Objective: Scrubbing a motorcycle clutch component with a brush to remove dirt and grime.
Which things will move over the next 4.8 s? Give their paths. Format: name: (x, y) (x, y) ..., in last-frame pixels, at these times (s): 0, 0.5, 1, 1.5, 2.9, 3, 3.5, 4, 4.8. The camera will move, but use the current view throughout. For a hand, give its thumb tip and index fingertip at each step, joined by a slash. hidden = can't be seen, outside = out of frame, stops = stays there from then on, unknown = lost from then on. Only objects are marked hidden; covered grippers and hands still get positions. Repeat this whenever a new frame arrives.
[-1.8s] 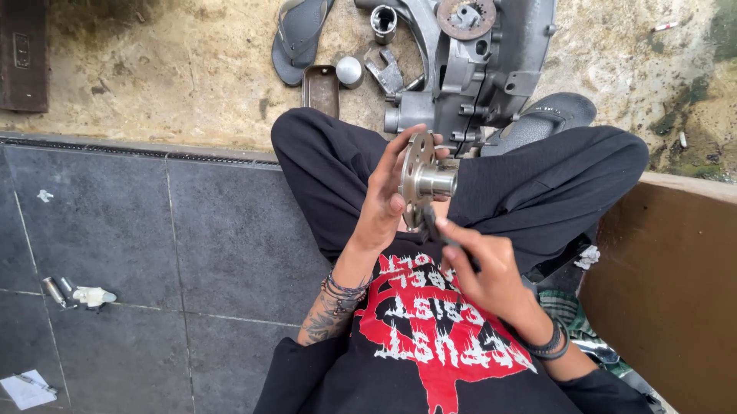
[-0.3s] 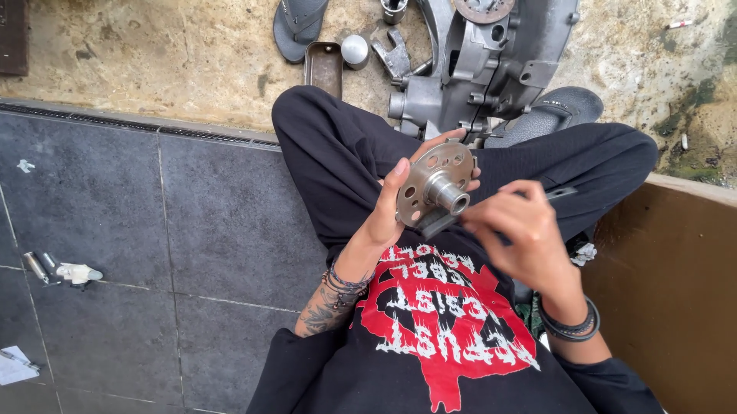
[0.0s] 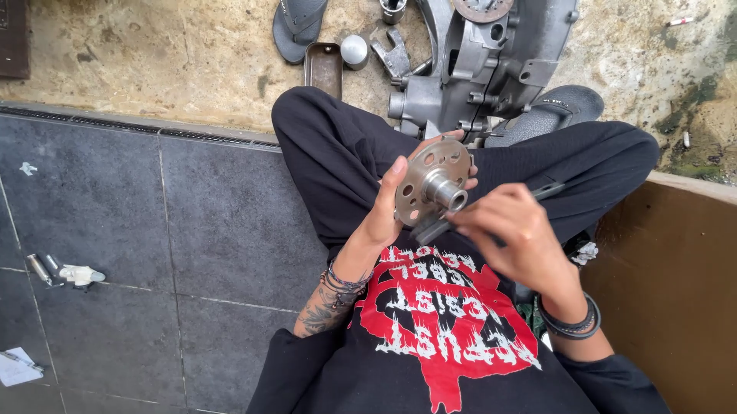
small black scrubbing brush: (479, 215) (480, 213) (470, 232) (477, 230) (454, 223) (453, 230) (463, 230) (464, 223) (453, 238)
left hand: (403, 159)/(458, 129) (399, 150)/(452, 128) (407, 150)/(460, 141) (403, 154)/(464, 147) (396, 173)/(435, 126) (400, 176)/(436, 126) (417, 206)/(444, 129) (432, 237)/(436, 127) (435, 241)/(430, 125)
right hand: (466, 219)/(461, 220) (461, 218)/(459, 219) (458, 232)/(452, 227) (468, 227)/(459, 223) (450, 228)/(443, 213) (448, 234)/(441, 218) (457, 237)/(451, 218) (465, 234)/(467, 203) (460, 242)/(449, 215)

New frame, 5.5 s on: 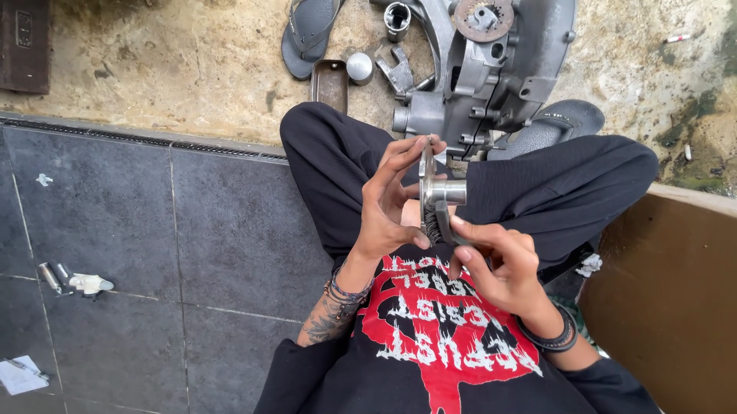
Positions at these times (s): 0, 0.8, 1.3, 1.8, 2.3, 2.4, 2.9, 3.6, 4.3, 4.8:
round metal clutch plate with hub: (431, 192) (439, 197) (414, 179) (428, 191) (423, 188) (433, 190) (449, 188) (432, 194) (435, 211) (443, 213)
small black scrubbing brush: (457, 238) (464, 232) (492, 221) (513, 205) (514, 193) (523, 196) (505, 250) (495, 256) (478, 237) (475, 242)
left hand: (439, 250)/(429, 137) (448, 262)/(436, 142) (353, 163)/(432, 125) (376, 189)/(447, 133) (357, 174)/(404, 151) (371, 177)/(417, 156) (419, 192)/(449, 130) (402, 244)/(434, 122) (423, 290)/(450, 148) (438, 298)/(461, 156)
right hand: (458, 238)/(449, 210) (465, 242)/(459, 213) (475, 230)/(473, 219) (457, 222)/(463, 214) (477, 213)/(474, 185) (468, 208)/(470, 194) (473, 214)/(476, 206) (452, 261)/(478, 200) (470, 235)/(464, 230) (462, 237)/(455, 227)

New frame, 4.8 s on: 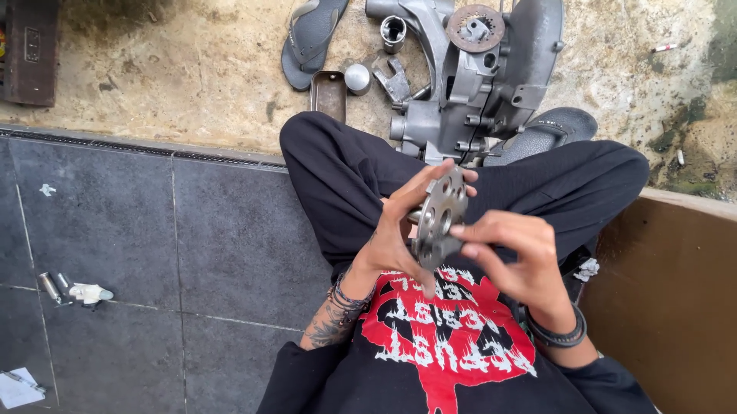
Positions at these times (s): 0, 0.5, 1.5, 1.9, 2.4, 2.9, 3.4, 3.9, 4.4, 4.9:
round metal clutch plate with hub: (440, 219) (436, 230) (424, 219) (417, 212) (417, 210) (427, 217) (427, 224) (426, 222) (432, 223) (445, 227)
small black scrubbing brush: (472, 246) (471, 239) (477, 239) (472, 251) (474, 225) (480, 207) (480, 211) (479, 227) (480, 223) (487, 231)
left hand: (436, 302)/(457, 163) (427, 315)/(458, 171) (427, 304)/(433, 162) (397, 259)/(445, 153) (386, 270)/(427, 151) (453, 291)/(426, 178) (459, 296)/(431, 187) (449, 296)/(429, 176) (451, 301)/(438, 172) (456, 306)/(462, 173)
right hand: (460, 242)/(453, 232) (464, 229)/(461, 222) (470, 227)/(465, 223) (457, 247)/(449, 243) (461, 232)/(455, 226) (477, 204)/(469, 196) (478, 208)/(470, 203) (473, 218)/(468, 210) (475, 212)/(470, 207) (476, 222)/(469, 216)

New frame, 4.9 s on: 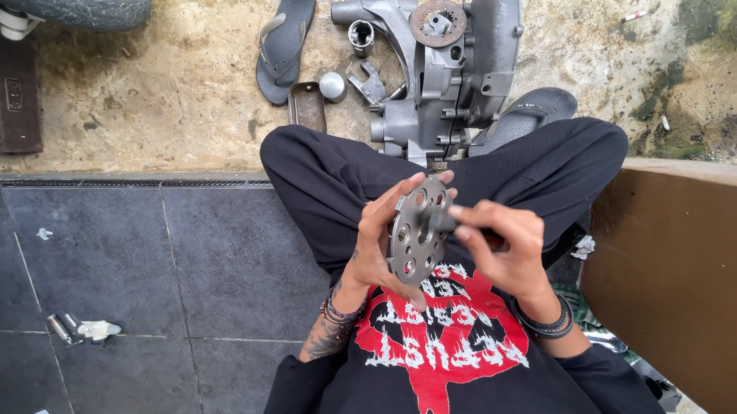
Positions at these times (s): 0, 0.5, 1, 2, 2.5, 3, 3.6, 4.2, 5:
small black scrubbing brush: (466, 228) (468, 225) (462, 227) (449, 254) (469, 217) (459, 236) (457, 242) (459, 250) (458, 242)
left hand: (439, 307)/(430, 175) (430, 323)/(445, 180) (404, 314)/(446, 185) (408, 307)/(451, 182) (411, 311)/(443, 177) (421, 306)/(451, 180) (423, 301)/(445, 177) (433, 302)/(452, 176) (423, 296)/(444, 166)
right hand: (455, 220)/(448, 215) (460, 221)/(455, 213) (453, 222)/(450, 215) (441, 243)/(436, 239) (455, 219)/(450, 212) (448, 228)/(445, 220) (444, 235)/(437, 224) (447, 238)/(442, 227) (444, 232)/(437, 222)

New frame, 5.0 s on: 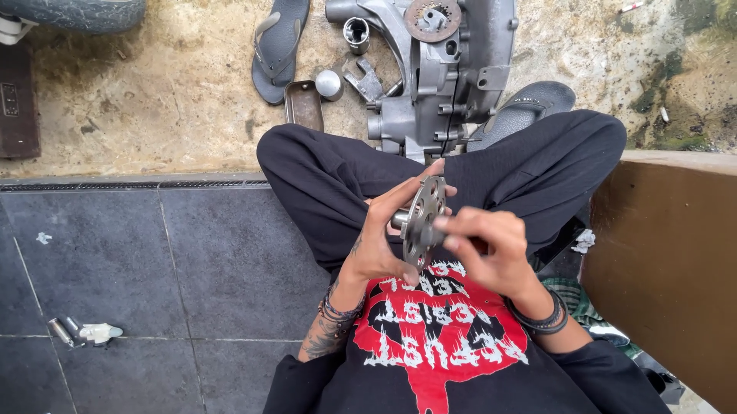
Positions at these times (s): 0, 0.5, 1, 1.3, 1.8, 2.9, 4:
left hand: (422, 294)/(443, 161) (419, 293)/(440, 158) (419, 294)/(439, 160) (424, 297)/(439, 166) (423, 299)/(440, 168) (425, 291)/(436, 165) (435, 294)/(444, 176)

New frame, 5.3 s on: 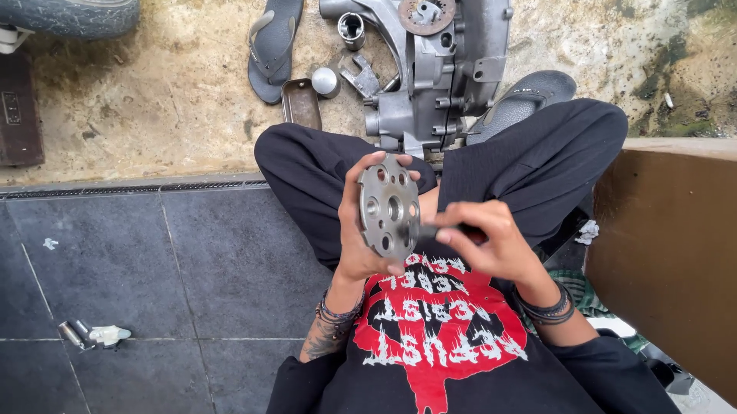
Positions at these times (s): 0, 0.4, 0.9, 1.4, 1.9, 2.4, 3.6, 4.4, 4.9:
round metal clutch plate with hub: (389, 208) (391, 205) (391, 202) (397, 206) (393, 203) (393, 196) (426, 274) (430, 316) (431, 321)
small black scrubbing brush: (451, 232) (446, 228) (445, 232) (429, 218) (428, 218) (427, 231) (454, 271) (472, 282) (503, 269)
left hand: (409, 276)/(381, 154) (420, 270)/(383, 150) (361, 240)/(380, 142) (390, 242)/(383, 149) (393, 241)/(384, 148) (386, 228)/(388, 138) (405, 339)/(451, 196) (415, 387)/(443, 231) (411, 381)/(448, 240)
right hand: (439, 226)/(433, 222) (435, 233)/(428, 225) (438, 225)/(423, 202) (432, 221)/(418, 196) (431, 220)/(418, 198) (428, 232)/(417, 207) (433, 309)/(461, 248) (436, 308)/(464, 286) (442, 305)/(490, 265)

